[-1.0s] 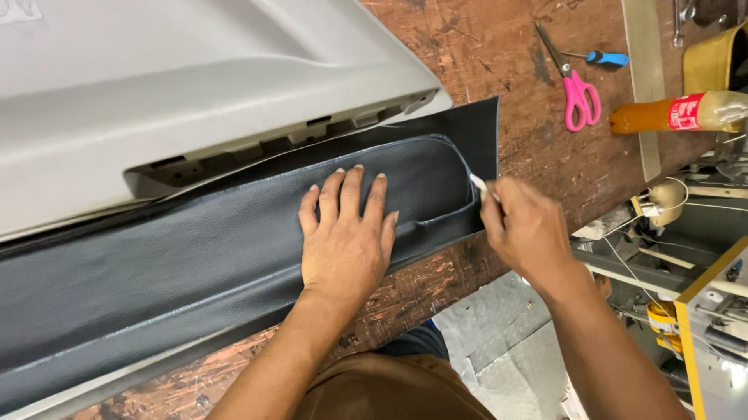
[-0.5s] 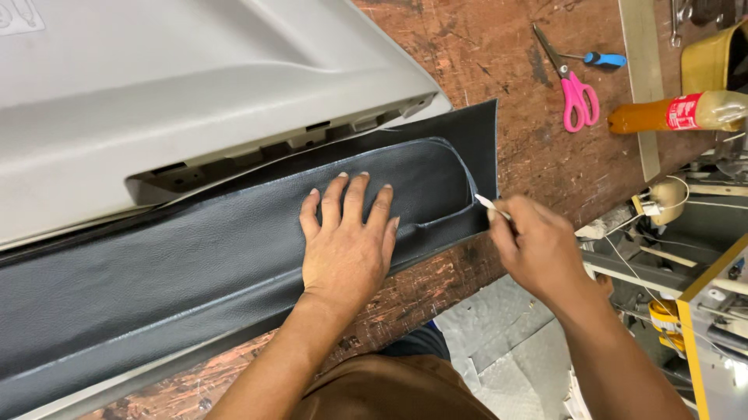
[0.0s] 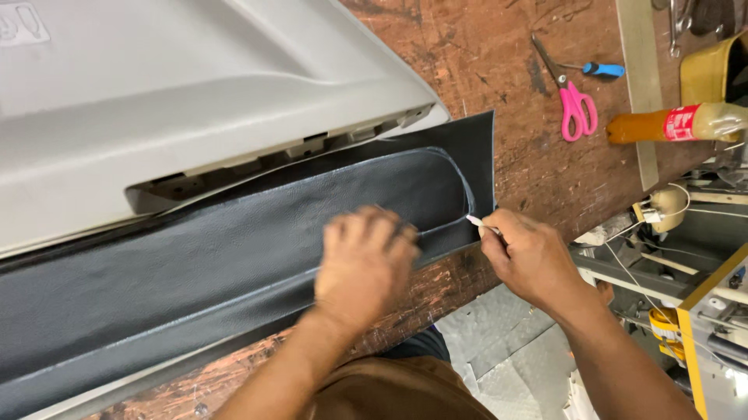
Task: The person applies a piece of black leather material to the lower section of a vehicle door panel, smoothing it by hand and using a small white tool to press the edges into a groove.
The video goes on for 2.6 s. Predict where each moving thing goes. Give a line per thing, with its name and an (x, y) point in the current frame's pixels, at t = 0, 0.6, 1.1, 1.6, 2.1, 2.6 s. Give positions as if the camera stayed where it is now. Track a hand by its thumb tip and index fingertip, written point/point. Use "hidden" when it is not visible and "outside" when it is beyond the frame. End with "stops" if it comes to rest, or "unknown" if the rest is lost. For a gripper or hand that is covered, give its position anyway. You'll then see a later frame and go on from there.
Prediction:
small white tool: (480, 224) (473, 219) (460, 226) (406, 240) (341, 259) (202, 309)
left hand: (413, 255)/(410, 225) (437, 272)/(440, 225) (370, 293)/(360, 251) (357, 296)/(343, 257) (291, 324)/(266, 286) (162, 376)/(118, 343)
right hand: (486, 233)/(489, 227) (480, 231)/(491, 229) (469, 235)/(472, 231) (413, 243)/(415, 238) (348, 265)/(353, 257) (210, 314)/(221, 309)

